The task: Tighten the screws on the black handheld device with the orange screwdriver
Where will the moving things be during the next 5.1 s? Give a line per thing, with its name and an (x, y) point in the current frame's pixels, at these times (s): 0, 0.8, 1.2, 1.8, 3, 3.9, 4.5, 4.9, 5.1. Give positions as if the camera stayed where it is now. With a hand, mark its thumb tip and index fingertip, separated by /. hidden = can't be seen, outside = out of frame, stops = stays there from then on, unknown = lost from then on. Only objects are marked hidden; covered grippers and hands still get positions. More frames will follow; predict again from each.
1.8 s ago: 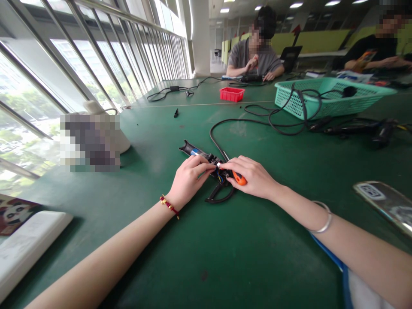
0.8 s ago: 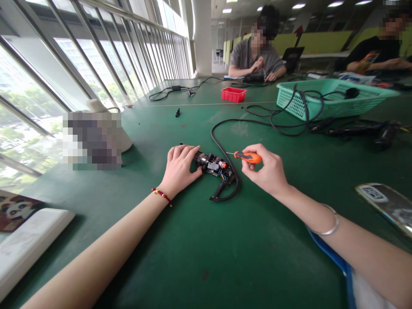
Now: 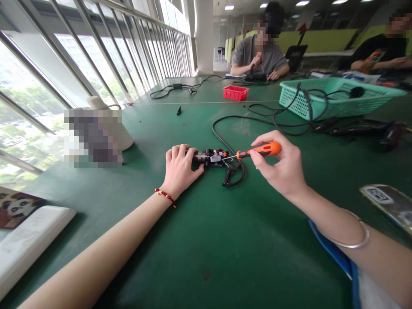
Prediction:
orange and black screwdriver: (255, 152) (247, 136) (249, 139) (249, 141) (249, 154) (250, 140) stops
right hand: (253, 154)/(257, 151) (246, 138)/(256, 136) (249, 144)/(259, 139) (247, 146)/(261, 146) (245, 153)/(265, 157) (265, 139)/(257, 140) (257, 144)/(254, 146) (249, 142)/(247, 142) (248, 142)/(240, 130)

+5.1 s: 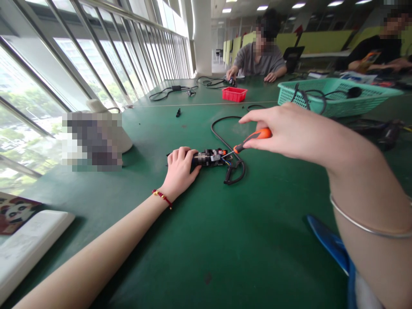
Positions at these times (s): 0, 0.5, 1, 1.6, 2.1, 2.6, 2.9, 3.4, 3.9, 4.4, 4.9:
orange and black screwdriver: (248, 141) (246, 139) (245, 143) (244, 136) (244, 139) (244, 142) (243, 141) (243, 140) (242, 141) (237, 140) (238, 154)
right hand: (248, 143)/(240, 131) (240, 139)/(240, 133) (240, 138)/(245, 141) (245, 141)/(243, 137) (247, 144)/(243, 140) (241, 132)/(261, 144) (241, 130)/(252, 144) (241, 128)/(249, 141) (242, 128)/(246, 142) (230, 140)/(234, 144) (227, 149)/(228, 159)

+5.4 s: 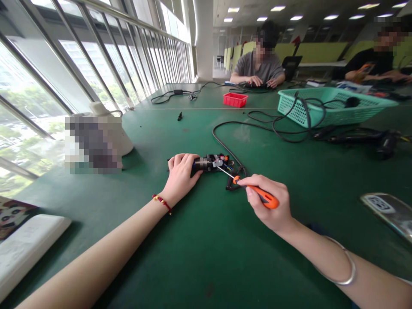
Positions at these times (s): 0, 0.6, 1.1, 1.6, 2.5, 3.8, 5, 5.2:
right hand: (247, 188)/(239, 188) (248, 188)/(239, 187) (246, 194)/(254, 180) (246, 191)/(257, 178) (246, 195)/(259, 178) (243, 191)/(243, 194) (244, 196)/(238, 194) (247, 197)/(251, 179)

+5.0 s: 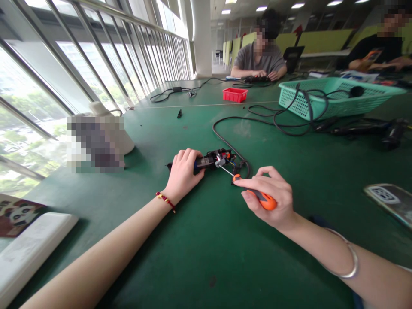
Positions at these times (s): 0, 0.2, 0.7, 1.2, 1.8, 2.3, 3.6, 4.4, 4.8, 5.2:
orange and black screwdriver: (254, 191) (251, 187) (252, 183) (252, 183) (252, 185) (252, 183) (250, 188) (227, 213) stops
black corded handheld device: (202, 162) (202, 162) (202, 162) (202, 163) (202, 163) (201, 162) (202, 163) (186, 163) (141, 162) (132, 159)
left hand: (201, 168)/(202, 160) (201, 168)/(202, 160) (202, 168)/(202, 161) (201, 168)/(202, 161) (201, 168)/(202, 161) (201, 169)/(202, 161) (201, 168)/(201, 160) (189, 167)/(184, 165) (150, 164)/(138, 162) (140, 161)/(131, 156)
right hand: (244, 190)/(237, 188) (247, 191)/(250, 172) (245, 189)/(253, 175) (248, 191)/(258, 174) (245, 188)/(254, 172) (246, 189)/(257, 170) (244, 191)/(247, 176) (228, 214)/(219, 217) stops

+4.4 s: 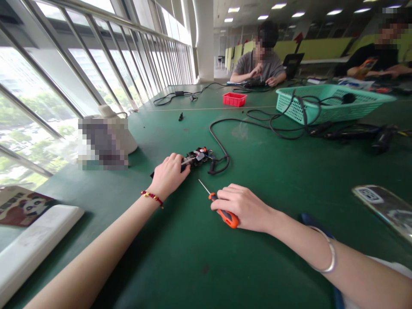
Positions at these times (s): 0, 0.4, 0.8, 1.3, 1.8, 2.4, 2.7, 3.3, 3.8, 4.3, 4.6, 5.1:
orange and black screwdriver: (221, 209) (222, 208) (222, 207) (229, 184) (243, 168) (237, 172) (237, 173) (234, 174) (243, 168) (240, 170) stops
black corded handheld device: (185, 162) (143, 160) (136, 157) (147, 151) (212, 160) (208, 158) (208, 158) (204, 158) stops
small black screw: hidden hidden hidden hidden (168, 153) hidden hidden hidden (209, 156) hidden hidden hidden
left hand: (188, 166)/(183, 164) (152, 162)/(141, 161) (143, 159)/(135, 154) (153, 155)/(148, 147) (214, 165)/(214, 155) (160, 166)/(166, 162) (158, 166)/(163, 167) (207, 183)/(208, 185) (202, 163)/(205, 161) (208, 158)/(212, 157) (209, 158)/(214, 154) (206, 166)/(213, 157)
right hand: (223, 209)/(214, 211) (222, 210)/(214, 211) (221, 210)/(213, 211) (227, 192)/(220, 187) (238, 178)/(235, 164) (233, 182)/(228, 170) (232, 183)/(228, 171) (229, 186)/(224, 172) (237, 179)/(236, 162) (235, 181)/(233, 164) stops

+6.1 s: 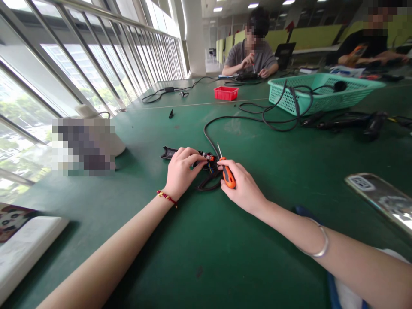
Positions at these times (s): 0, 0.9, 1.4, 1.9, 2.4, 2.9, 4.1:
orange and black screwdriver: (226, 171) (227, 167) (233, 183) (234, 180) (233, 179) (232, 170) (232, 169)
left hand: (206, 161)/(205, 160) (204, 165)/(205, 164) (202, 165)/(203, 152) (202, 165)/(203, 153) (202, 165)/(203, 153) (200, 168)/(203, 152) (196, 164)/(195, 152)
right hand: (224, 183)/(217, 166) (219, 175)/(221, 161) (231, 188)/(228, 182) (230, 184)/(229, 181) (230, 183)/(229, 180) (231, 177)/(240, 163) (233, 179)/(242, 158)

